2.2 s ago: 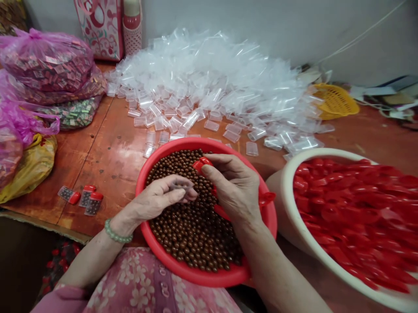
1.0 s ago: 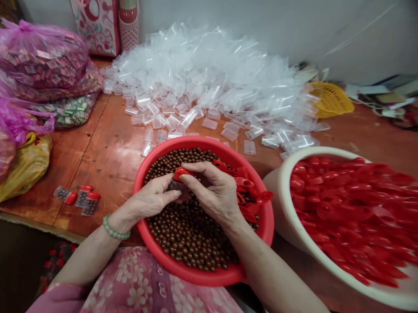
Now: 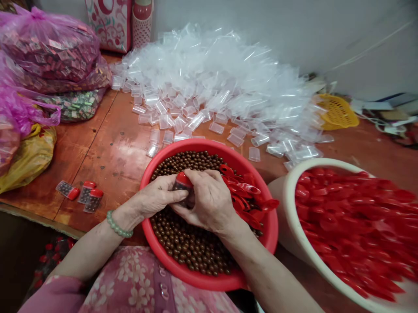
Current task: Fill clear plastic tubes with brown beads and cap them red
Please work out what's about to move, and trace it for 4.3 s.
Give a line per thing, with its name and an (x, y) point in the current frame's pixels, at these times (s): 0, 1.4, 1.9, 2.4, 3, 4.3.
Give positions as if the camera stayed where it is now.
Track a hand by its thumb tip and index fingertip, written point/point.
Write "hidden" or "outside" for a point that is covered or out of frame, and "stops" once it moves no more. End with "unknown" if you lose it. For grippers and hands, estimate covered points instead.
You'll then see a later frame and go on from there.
clear plastic tube: hidden hidden hidden hidden (175, 174) (182, 190)
right hand: (172, 198)/(180, 171) (217, 180)/(217, 180) (196, 180)/(197, 177) (191, 181)/(195, 177) (170, 181)/(168, 174) (183, 205)/(173, 192)

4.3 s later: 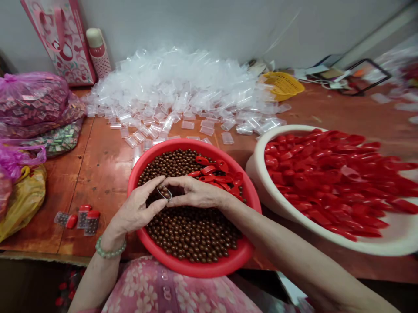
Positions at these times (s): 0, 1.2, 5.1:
clear plastic tube: (164, 192) (169, 198) (165, 200)
left hand: (166, 200)/(166, 176) (176, 201)/(181, 195) (176, 197)/(176, 194)
right hand: (167, 205)/(157, 196) (203, 166)/(197, 164) (180, 213)/(173, 207)

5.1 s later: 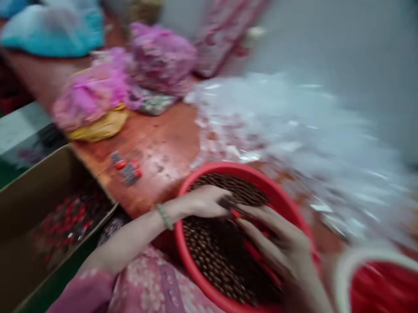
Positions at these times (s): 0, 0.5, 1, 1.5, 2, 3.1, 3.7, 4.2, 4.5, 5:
clear plastic tube: (226, 203) (231, 204) (235, 207) (231, 207) (237, 207) (242, 199) (249, 200) (244, 196) stops
red cap: hidden hidden hidden hidden hidden (293, 197) (274, 190) (265, 189) (259, 186) (257, 190)
left hand: (247, 209)/(244, 207) (245, 219)/(240, 218) (243, 221)/(234, 218) (241, 223)/(235, 221) (245, 223)/(237, 220) (255, 214)/(259, 210) (266, 218)/(263, 215) (250, 211)/(259, 211) (245, 206)/(250, 208) (246, 205)/(245, 206)
right hand: (245, 222)/(242, 213) (246, 211)/(241, 199) (247, 216)/(255, 214) (238, 212)/(243, 208) (243, 216)/(252, 219) (287, 197)/(294, 191) (274, 190)/(274, 185) (264, 188)/(271, 187) (258, 187)/(263, 188) (257, 190)/(261, 191)

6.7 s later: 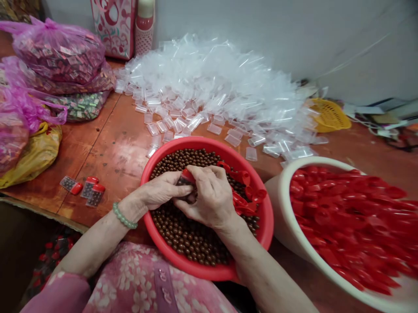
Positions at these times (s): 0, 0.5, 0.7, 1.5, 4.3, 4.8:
clear plastic tube: (185, 184) (182, 189) (183, 202) (77, 200) stops
red cap: (188, 175) (179, 182) (170, 199) hidden hidden hidden
left hand: (202, 192)/(196, 189) (181, 164)/(188, 180) (182, 174)/(188, 190) (124, 157)/(121, 155) (202, 168)/(198, 162) unknown
right hand: (177, 192)/(183, 169) (169, 196)/(180, 166) (167, 205)/(176, 176) (198, 179)/(195, 177) (191, 191)/(194, 179) (201, 178)/(196, 174)

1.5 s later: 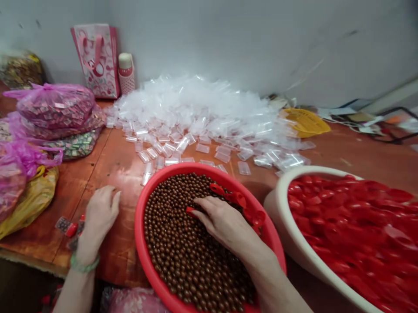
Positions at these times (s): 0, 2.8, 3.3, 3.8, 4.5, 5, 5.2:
clear plastic tube: hidden (182, 194) (180, 196) (177, 197) (170, 195) stops
clear plastic tube: hidden (178, 219) (174, 219) (170, 218) (166, 223) stops
clear plastic tube: hidden hidden hidden hidden (186, 203) (194, 201) (198, 198)
left hand: (118, 192)/(116, 189) (193, 199)/(190, 190) unknown
right hand: (194, 208)/(191, 205) (187, 224)/(190, 209) (194, 210)/(190, 204) (203, 199)/(202, 202) (186, 215)/(181, 199) (195, 213)/(188, 197) (202, 202)/(193, 196)

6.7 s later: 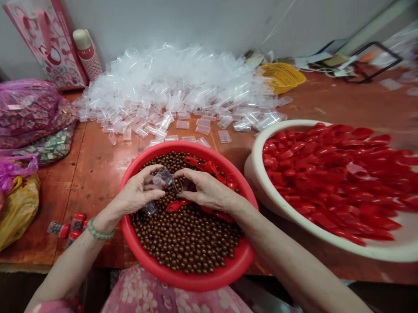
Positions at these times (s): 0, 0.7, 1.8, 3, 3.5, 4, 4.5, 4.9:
clear plastic tube: (150, 208) hidden (173, 188) (162, 192) (166, 201) (157, 191) (155, 196) (151, 195)
clear plastic tube: (180, 184) (180, 185) (186, 177) hidden hidden hidden hidden hidden
red cap: hidden hidden hidden (180, 187) (177, 190) (178, 196) (161, 186) (157, 187)
left hand: (164, 194)/(164, 173) (148, 191)/(149, 195) (173, 196)/(175, 190) (175, 200)/(169, 194) (180, 206)/(173, 199) (167, 195)/(162, 193) (167, 203)/(165, 192) (160, 198)/(163, 189)
right hand: (179, 193)/(172, 182) (183, 193)/(179, 183) (187, 186)/(182, 174) (186, 186)/(170, 176) (185, 192)/(172, 184) (186, 197)/(175, 192) (170, 190)/(161, 185) (164, 199)/(154, 187)

